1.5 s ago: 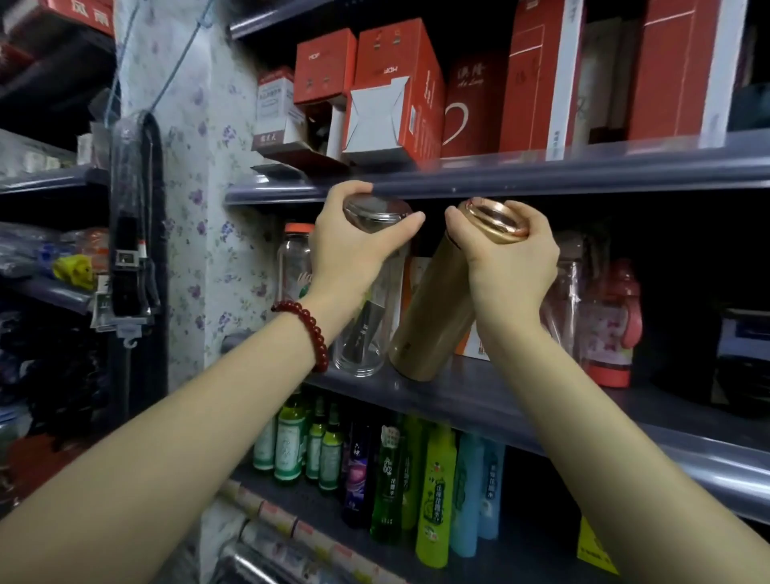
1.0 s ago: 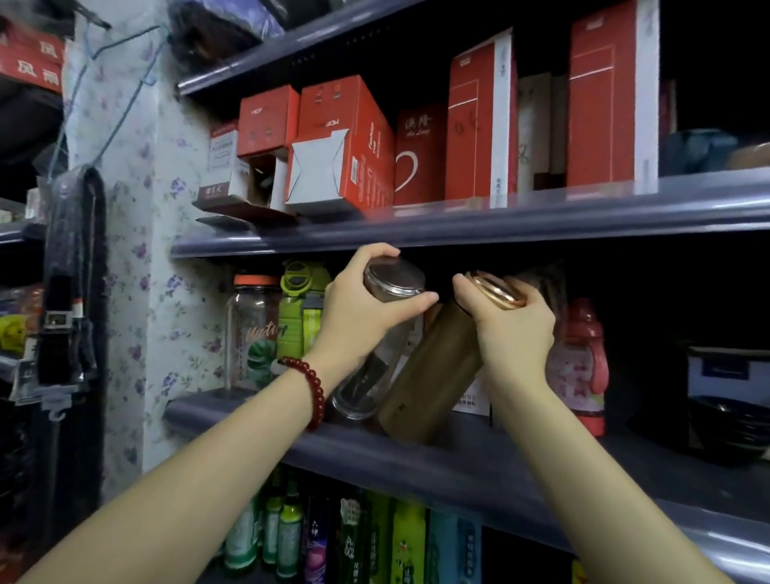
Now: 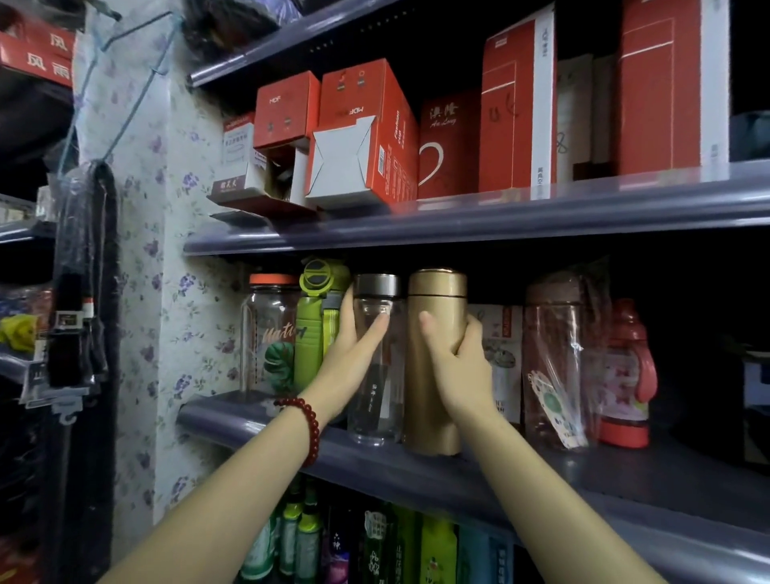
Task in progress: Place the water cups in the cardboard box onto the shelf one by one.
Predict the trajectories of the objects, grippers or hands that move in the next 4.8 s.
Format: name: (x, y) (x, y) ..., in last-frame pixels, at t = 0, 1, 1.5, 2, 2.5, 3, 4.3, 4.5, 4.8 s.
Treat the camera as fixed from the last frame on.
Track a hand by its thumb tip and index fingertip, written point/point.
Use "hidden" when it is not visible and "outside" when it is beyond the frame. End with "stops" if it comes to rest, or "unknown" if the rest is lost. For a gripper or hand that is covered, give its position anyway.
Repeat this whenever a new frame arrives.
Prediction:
left hand: (392, 308)/(357, 279) (358, 436)/(353, 396) (223, 570)/(226, 541) outside outside unknown
right hand: (423, 313)/(460, 306) (426, 428)/(455, 404) (265, 551)/(284, 511) outside outside outside unknown

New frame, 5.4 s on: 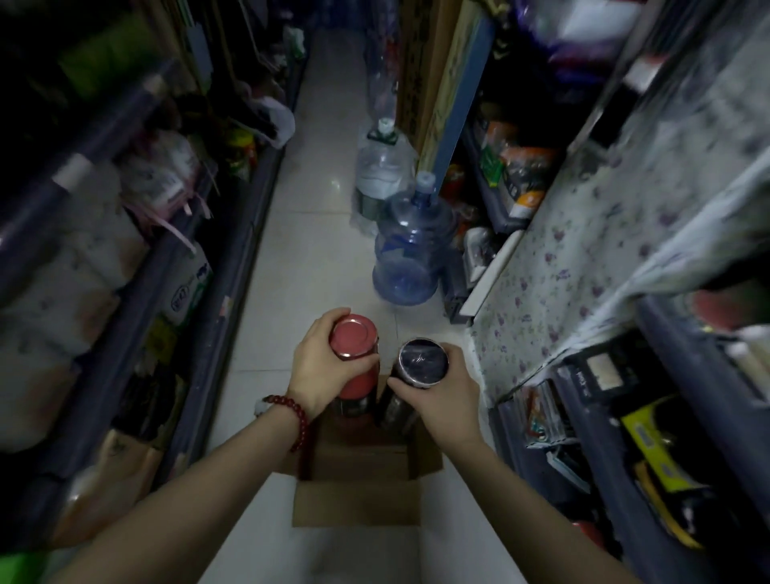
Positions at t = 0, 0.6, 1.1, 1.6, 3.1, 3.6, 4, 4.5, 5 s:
red bottle with black label: (355, 367) outside hidden hidden hidden hidden hidden hidden hidden
left hand: (379, 359)/(352, 312) outside unknown
right hand: (388, 383)/(424, 349) outside unknown

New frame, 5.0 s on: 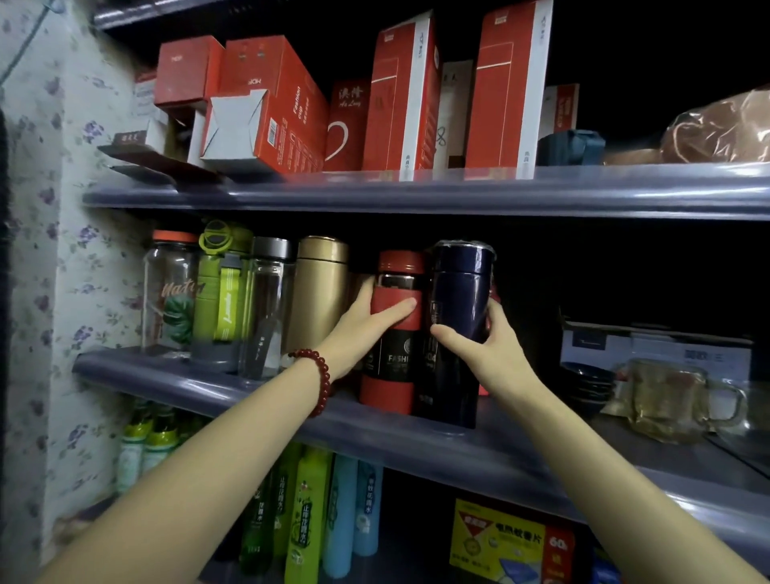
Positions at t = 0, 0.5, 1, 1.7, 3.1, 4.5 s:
left hand: (416, 302)/(401, 275) (410, 349)/(386, 301) (403, 379)/(398, 332) (390, 398)/(400, 363) (307, 386)/(318, 380) (270, 369)/(275, 315)
right hand: (430, 329)/(455, 294) (439, 352)/(449, 334) (435, 358)/(452, 345) (424, 368)/(440, 354) (353, 385)/(380, 375) (287, 353)/(336, 329)

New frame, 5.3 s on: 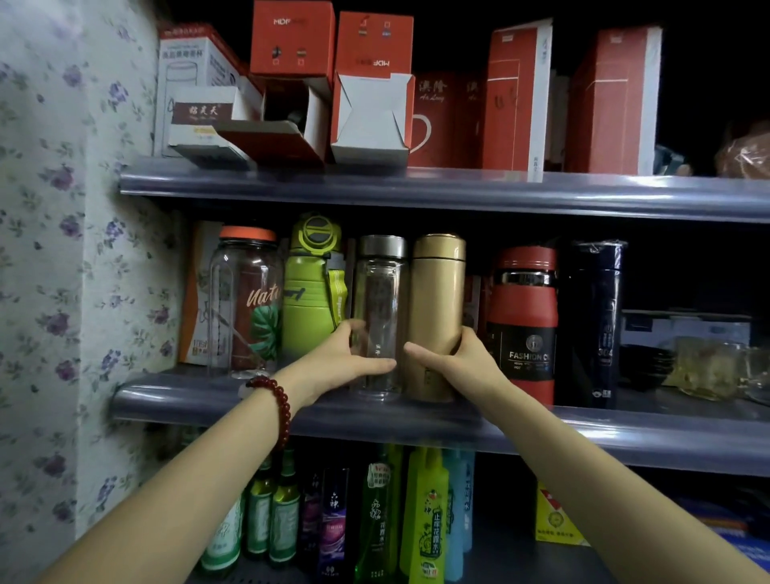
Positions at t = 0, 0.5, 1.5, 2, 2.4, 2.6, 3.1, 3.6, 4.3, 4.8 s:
left hand: (405, 368)/(371, 325) (389, 376)/(370, 332) (394, 383)/(364, 346) (369, 382)/(351, 347) (315, 392)/(314, 354) (277, 394)/(277, 359) (225, 383)/(218, 357) (235, 360)/(212, 315) (242, 353)/(238, 326) (247, 351)/(235, 295)
right hand: (403, 347)/(438, 331) (411, 354)/(438, 330) (425, 373)/(457, 335) (429, 382)/(454, 353) (389, 397)/(421, 356) (348, 397)/(384, 359) (286, 384)/(324, 352) (278, 366)/(339, 325) (273, 347)/(330, 321) (270, 338)/(322, 323)

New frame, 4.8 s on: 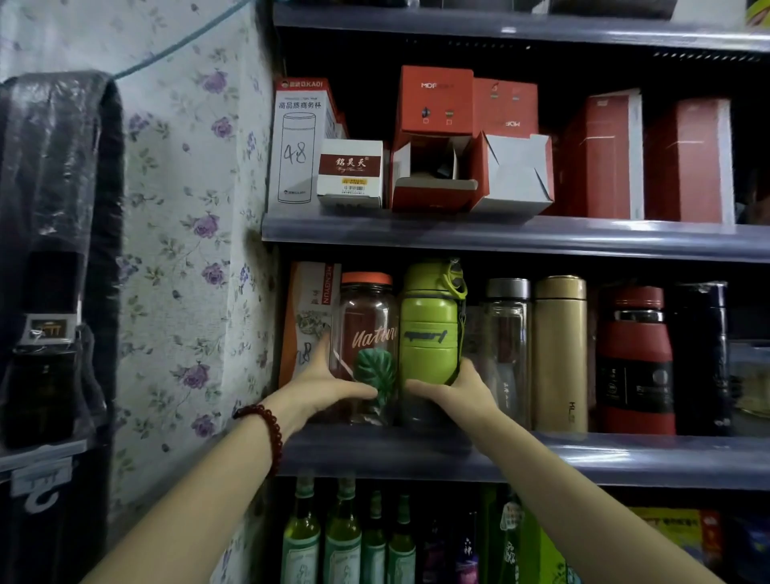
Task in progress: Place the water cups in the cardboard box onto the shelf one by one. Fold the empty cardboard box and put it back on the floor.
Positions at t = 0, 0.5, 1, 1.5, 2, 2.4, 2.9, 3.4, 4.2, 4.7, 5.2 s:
left hand: (384, 396)/(343, 336) (375, 398)/(359, 366) (373, 408)/(358, 360) (373, 403)/(358, 360) (374, 407)/(358, 362) (356, 420)/(335, 377) (340, 432)/(336, 415) (324, 559)/(306, 532) unknown
right hand: (404, 381)/(439, 363) (387, 390)/(424, 361) (402, 390)/(441, 364) (405, 390)/(442, 362) (411, 395)/(449, 370) (438, 412)/(456, 387) (458, 426)/(459, 398) (455, 469)/(444, 441) unknown

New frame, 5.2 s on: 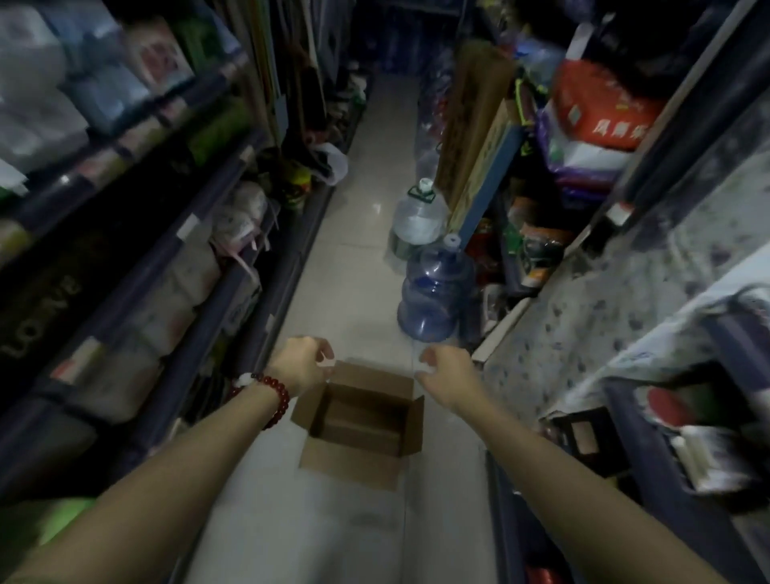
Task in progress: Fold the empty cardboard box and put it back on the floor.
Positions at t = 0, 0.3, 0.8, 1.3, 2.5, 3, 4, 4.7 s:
brown cardboard box: (360, 423) (360, 423) (360, 423) (357, 428) (363, 430) (364, 429) (364, 433) (364, 446)
left hand: (337, 367)/(331, 356) (326, 410)/(323, 408) (328, 426)/(327, 417) (314, 400)/(300, 381) (360, 430)/(355, 414) (358, 433)/(356, 413) (358, 438)/(358, 417) (334, 422)/(332, 406)
right hand: (416, 369)/(421, 356) (389, 420)/(392, 415) (364, 437)/(365, 437) (366, 435)/(366, 431) (376, 414)/(379, 413) (386, 408)/(409, 379) (386, 406)/(405, 387) (397, 444)/(398, 421)

